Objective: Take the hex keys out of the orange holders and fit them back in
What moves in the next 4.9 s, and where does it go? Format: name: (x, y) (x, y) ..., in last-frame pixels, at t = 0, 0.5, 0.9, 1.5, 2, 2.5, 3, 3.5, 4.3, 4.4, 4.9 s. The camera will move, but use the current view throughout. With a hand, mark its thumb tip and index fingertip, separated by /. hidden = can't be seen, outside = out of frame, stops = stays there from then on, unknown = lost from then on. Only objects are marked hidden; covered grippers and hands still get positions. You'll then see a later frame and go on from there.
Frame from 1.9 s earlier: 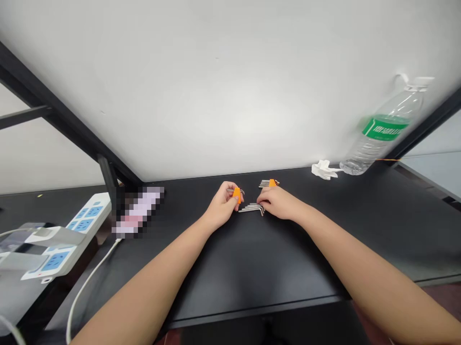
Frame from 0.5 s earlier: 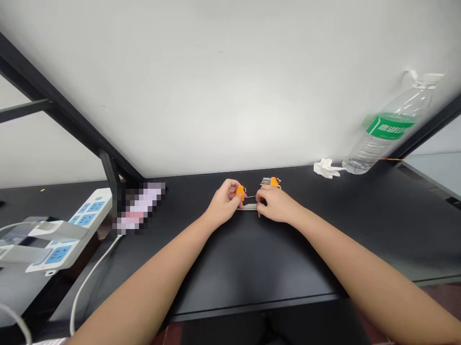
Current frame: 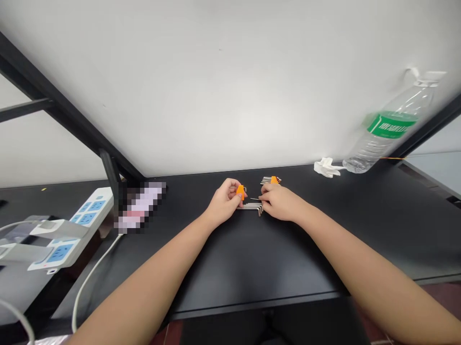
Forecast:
orange hex key holder: (241, 193) (246, 197) (237, 189) (238, 189) (235, 184) (236, 186) (236, 185) (235, 188) (243, 193) (243, 192) (239, 190)
large silver hex key: (250, 209) (250, 209) (250, 209) (250, 209) (249, 206) (249, 208) (249, 194) (249, 193) (246, 200) hidden hidden
silver hex key: hidden hidden hidden hidden hidden hidden hidden hidden hidden (254, 201) (253, 192)
left hand: (244, 195)/(240, 189) (250, 199)/(246, 193) (241, 194)/(237, 188) (241, 192)/(236, 187) (242, 187)/(239, 180) (241, 186)/(239, 186) (240, 185)/(239, 186) (242, 187)/(239, 187) (249, 193)/(247, 191) (247, 191)/(245, 190) (244, 188)/(241, 187)
right hand: (263, 202)/(262, 209) (252, 194)/(249, 193) (266, 194)/(262, 193) (269, 202)/(263, 204) (261, 206)/(260, 205) (263, 207)/(263, 209) (261, 194)/(258, 199) (262, 191)/(258, 196) (259, 201)/(256, 201) (261, 202)/(261, 205) (265, 194)/(264, 198)

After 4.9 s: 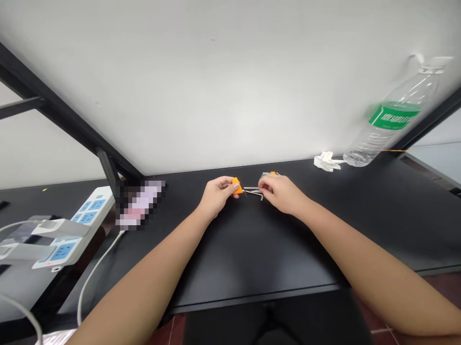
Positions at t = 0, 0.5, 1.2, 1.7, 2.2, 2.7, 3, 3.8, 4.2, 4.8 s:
silver hex key: hidden hidden (258, 193) (251, 186) (248, 191) (240, 191) hidden hidden hidden hidden
left hand: (242, 184)/(239, 184) (248, 191)/(246, 189) (245, 189)/(239, 182) (243, 188)/(239, 182) (249, 194)/(244, 187) (247, 193)/(243, 188) stops
right hand: (263, 189)/(262, 194) (257, 194)/(251, 194) (271, 193)/(268, 195) (263, 184)/(256, 189) (256, 192)/(250, 195) (254, 192)/(254, 192) (267, 196)/(266, 199) (265, 195)/(265, 200) (264, 198)/(264, 199) (261, 186)/(258, 191)

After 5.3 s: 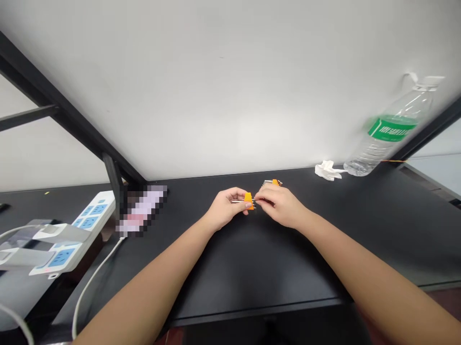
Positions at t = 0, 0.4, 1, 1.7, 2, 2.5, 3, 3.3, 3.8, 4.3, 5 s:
right hand: (259, 202)/(256, 207) (252, 208)/(252, 204) (268, 199)/(268, 202) (272, 204)/(271, 208) (267, 206)/(267, 209) (267, 197)/(264, 202) (267, 198)/(260, 204) (265, 199)/(259, 203) (271, 198)/(267, 198) (275, 201)/(273, 205) (272, 202)/(271, 207)

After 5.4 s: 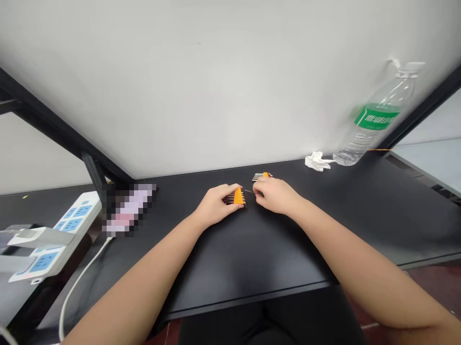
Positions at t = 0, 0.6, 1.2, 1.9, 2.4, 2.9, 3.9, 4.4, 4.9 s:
orange hex key holder: (238, 197) (235, 198) (233, 196) (231, 199) (225, 193) (228, 195) (230, 197) (232, 202) (234, 209)
left hand: (241, 206)/(243, 189) (241, 205)/(243, 190) (241, 205)/(243, 190) (245, 209)/(245, 197) (241, 200)/(240, 184) (240, 202)/(242, 184) (243, 204)/(244, 188) (242, 209)/(246, 193) (248, 217)/(254, 199)
right hand: (260, 194)/(260, 197) (258, 194)/(257, 199) (257, 193)/(257, 199) (249, 193)/(247, 196) (252, 198)/(256, 197) (261, 199)/(261, 201) (255, 193)/(260, 201) (257, 193)/(262, 199) (245, 199)/(255, 196)

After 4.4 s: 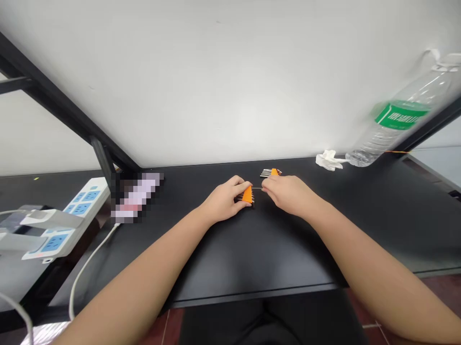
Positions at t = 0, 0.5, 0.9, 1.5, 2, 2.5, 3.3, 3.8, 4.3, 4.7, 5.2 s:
orange hex key holder: (248, 196) (253, 204) (233, 184) hidden hidden (217, 184) (217, 184) (217, 184) (217, 184) (217, 184) hidden
orange hex key holder: (274, 172) (274, 172) (274, 174) (247, 195) (250, 199) (251, 199) (251, 206) (252, 204) (251, 201) (252, 200) (249, 191)
left hand: (250, 204)/(254, 188) (256, 212)/(263, 195) (238, 188)/(239, 172) (247, 204)/(253, 187) (247, 206)/(246, 196) (248, 206)/(246, 197) (252, 213)/(249, 203) (253, 211)/(251, 201) (251, 207)/(254, 197) (251, 207)/(255, 196) (249, 198)/(251, 182)
right hand: (266, 189)/(271, 195) (254, 194)/(264, 192) (277, 176)/(277, 170) (258, 196)/(252, 202) (261, 201)/(267, 207) (262, 200)/(260, 199) (257, 206)/(261, 208) (261, 197)/(259, 202) (257, 194)/(257, 197) (258, 202)/(255, 197) (255, 190)/(256, 179)

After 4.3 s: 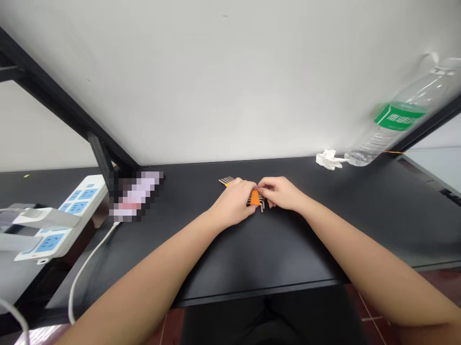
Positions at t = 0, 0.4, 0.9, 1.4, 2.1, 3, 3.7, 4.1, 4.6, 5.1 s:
orange hex key holder: (255, 198) (255, 198) (253, 188) (251, 185) (247, 183) (249, 183) (241, 180) (243, 181) (244, 181) (250, 185)
silver hex key: hidden hidden hidden hidden hidden (255, 184) (261, 183) (265, 188) (256, 198) (257, 201)
left hand: (254, 204)/(257, 195) (254, 205)/(258, 194) (252, 196)/(254, 180) (253, 194)/(254, 181) (250, 191)/(247, 180) (250, 190)/(249, 180) (243, 187)/(240, 175) (246, 187)/(242, 178) (247, 189)/(244, 177) (249, 191)/(249, 177)
right hand: (261, 191)/(260, 195) (262, 200)/(258, 194) (259, 188)/(260, 177) (259, 186)/(259, 175) (258, 182)/(260, 177) (254, 190)/(255, 184) (266, 181)/(272, 184) (273, 185)/(277, 185) (267, 199)/(263, 199) (262, 189)/(264, 181)

